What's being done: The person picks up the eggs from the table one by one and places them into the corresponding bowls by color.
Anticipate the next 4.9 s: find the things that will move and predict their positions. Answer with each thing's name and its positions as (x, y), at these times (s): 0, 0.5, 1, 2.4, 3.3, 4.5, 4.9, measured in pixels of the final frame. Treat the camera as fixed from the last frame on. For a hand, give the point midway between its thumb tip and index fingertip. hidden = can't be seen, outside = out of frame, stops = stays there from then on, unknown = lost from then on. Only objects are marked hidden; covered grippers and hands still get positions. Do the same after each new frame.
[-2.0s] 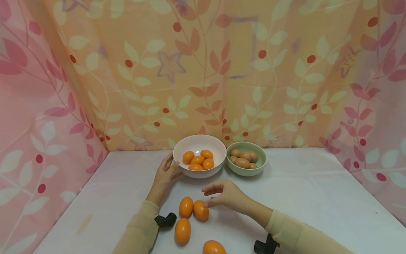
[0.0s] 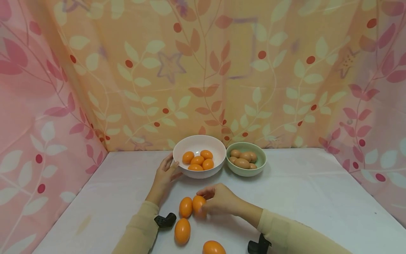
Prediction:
orange egg: (199, 205) (196, 186) (196, 168) (201, 153) (201, 156) (201, 159) (201, 160)
right hand: (197, 205) (193, 185) (193, 166) (198, 151) (199, 154) (197, 157) (200, 151)

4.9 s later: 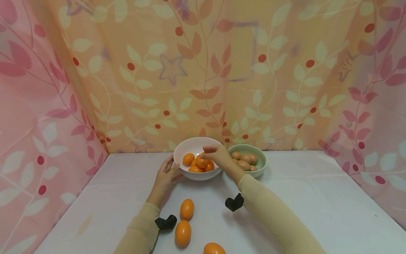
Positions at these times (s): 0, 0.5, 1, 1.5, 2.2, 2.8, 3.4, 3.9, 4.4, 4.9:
orange egg: (214, 250) (214, 250) (214, 250) (214, 250) (214, 250) (213, 252) (208, 242) (206, 205) (205, 176) (210, 158)
right hand: (200, 152) (206, 162) (209, 186) (211, 220) (212, 248) outside (207, 244) (203, 205) (203, 176) (207, 158)

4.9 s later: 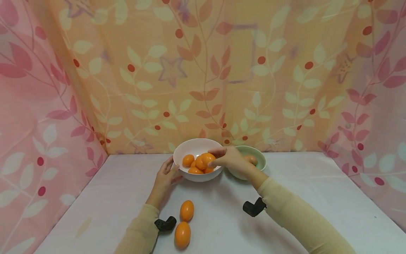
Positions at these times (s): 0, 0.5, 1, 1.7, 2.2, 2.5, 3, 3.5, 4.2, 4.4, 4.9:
orange egg: (209, 159) (209, 151) (208, 148) (206, 150) (206, 152) (206, 153) stops
right hand: (206, 159) (206, 149) (205, 147) (203, 148) (203, 150) (203, 152) (203, 153) (202, 153) (203, 153) (203, 150) (200, 158)

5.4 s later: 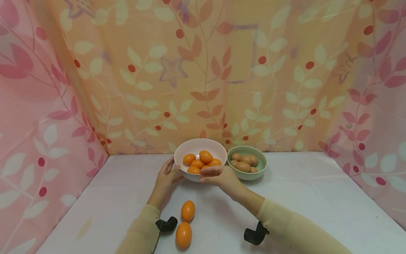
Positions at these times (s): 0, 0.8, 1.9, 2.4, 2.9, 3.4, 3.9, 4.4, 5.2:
orange egg: (188, 211) (188, 211) (188, 211) (187, 211) (187, 211) (186, 212) (186, 211) (186, 190) (189, 158)
right hand: (199, 177) (194, 196) (187, 207) (185, 208) (184, 209) (183, 211) (182, 210) (183, 189) (186, 156)

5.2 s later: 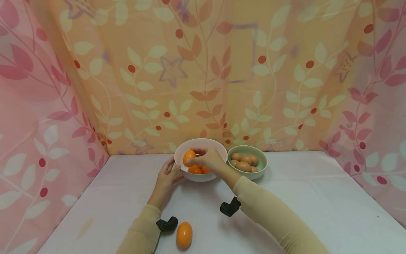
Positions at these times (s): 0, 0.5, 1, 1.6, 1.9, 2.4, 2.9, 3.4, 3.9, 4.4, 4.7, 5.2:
orange egg: (190, 158) (188, 157) (187, 159) (186, 161) (187, 163) (186, 164) stops
right hand: (186, 156) (185, 154) (183, 157) (183, 160) (183, 162) (182, 165) (182, 166) (186, 162) (197, 179) (194, 202) (192, 217) (187, 230)

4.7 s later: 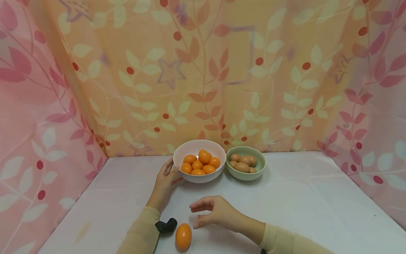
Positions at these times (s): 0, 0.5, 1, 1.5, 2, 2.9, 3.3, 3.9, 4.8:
orange egg: (183, 237) (183, 237) (182, 237) (181, 237) (181, 237) (190, 208) (196, 177) (196, 162) (195, 164)
right hand: (191, 217) (186, 231) (182, 236) (179, 237) (180, 238) (189, 206) (193, 176) (193, 161) (192, 162)

